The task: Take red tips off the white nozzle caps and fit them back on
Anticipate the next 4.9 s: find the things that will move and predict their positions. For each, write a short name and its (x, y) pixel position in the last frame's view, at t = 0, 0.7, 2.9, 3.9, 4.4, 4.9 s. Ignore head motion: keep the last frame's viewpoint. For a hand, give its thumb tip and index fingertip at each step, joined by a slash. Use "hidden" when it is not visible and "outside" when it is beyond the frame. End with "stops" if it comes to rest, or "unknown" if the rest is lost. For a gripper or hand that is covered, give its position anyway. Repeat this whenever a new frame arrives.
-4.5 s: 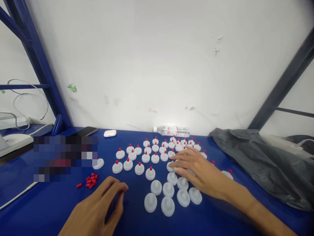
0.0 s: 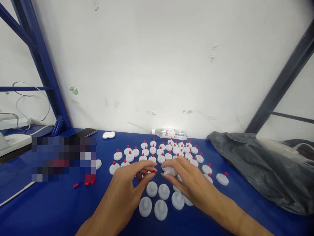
white nozzle cap: (169, 172) (170, 180) hidden hidden hidden hidden
small red tip: (154, 171) (162, 181) hidden hidden hidden hidden
left hand: (152, 172)/(157, 167) (161, 181)/(168, 184) (100, 175)/(106, 176) (93, 176)/(99, 183) (116, 177)/(117, 186) (144, 171)/(151, 174)
right hand: (167, 174)/(163, 170) (161, 191)/(161, 177) (157, 161)/(153, 160) (160, 182)/(167, 185) (163, 167)/(155, 165) (155, 176)/(156, 166)

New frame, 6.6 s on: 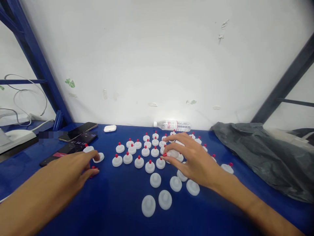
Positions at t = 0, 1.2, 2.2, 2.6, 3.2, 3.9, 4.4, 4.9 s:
white nozzle cap: (182, 176) (181, 174) (162, 164) (164, 162) (165, 162) (160, 163) (162, 166) (167, 165)
small red tip: hidden hidden hidden (154, 164) (155, 165) hidden hidden (165, 159)
right hand: (166, 157)/(165, 154) (183, 172)/(183, 172) (157, 176)/(157, 160) (160, 173)/(160, 152) (160, 172)/(163, 151) (161, 177)/(157, 165) (158, 173)/(152, 164) (163, 163)/(166, 161)

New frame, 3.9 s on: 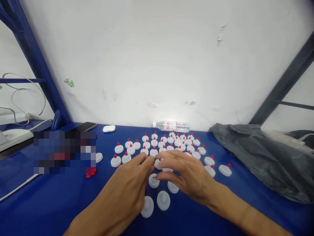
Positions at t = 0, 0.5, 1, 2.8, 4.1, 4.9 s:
white nozzle cap: (154, 181) (154, 181) (154, 181) (159, 170) (163, 173) (163, 170)
white nozzle cap: (159, 164) (161, 167) (166, 166) hidden hidden hidden
small red tip: hidden hidden hidden (134, 165) (152, 172) hidden
left hand: (143, 172)/(155, 175) (149, 170)/(154, 179) (108, 163)/(110, 166) (133, 168)/(132, 171) (151, 174)/(149, 179) (144, 174)/(155, 182)
right hand: (159, 178)/(155, 165) (157, 173)/(151, 165) (162, 163)/(164, 162) (155, 179)/(154, 170) (156, 176)/(160, 174) (159, 183)/(164, 184)

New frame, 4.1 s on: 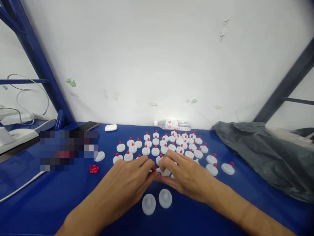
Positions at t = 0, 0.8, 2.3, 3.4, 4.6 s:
white nozzle cap: (165, 198) (165, 198) (165, 198) (163, 188) (159, 169)
white nozzle cap: (165, 171) (164, 168) (130, 174) stops
small red tip: hidden hidden hidden (114, 157) (149, 170)
small red tip: (154, 170) hidden (130, 168) stops
left hand: (152, 172)/(151, 177) (146, 172)/(156, 181) (81, 165)/(86, 164) (113, 158)/(113, 161) (146, 169)/(150, 171)
right hand: (157, 175)/(162, 172) (160, 181)/(166, 182) (156, 190)/(165, 190) (158, 194)/(165, 188) (159, 176)/(151, 161)

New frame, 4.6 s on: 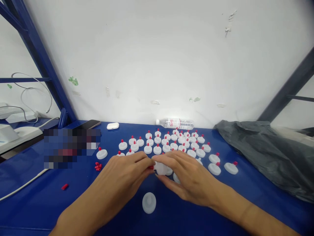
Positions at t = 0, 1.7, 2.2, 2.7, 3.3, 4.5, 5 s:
white nozzle cap: (149, 203) (149, 203) (149, 203) (149, 203) (156, 173) (168, 168) (167, 174)
white nozzle cap: (161, 167) (143, 180) stops
small red tip: (65, 187) (65, 187) (72, 180) (110, 168) (150, 166) hidden (161, 178)
small red tip: (152, 168) (143, 174) stops
right hand: (161, 174)/(154, 159) (183, 166)/(168, 164) (182, 167)/(163, 165) (149, 222)/(148, 194) (157, 181)/(152, 166) (165, 177)/(164, 161) (166, 182)/(163, 162)

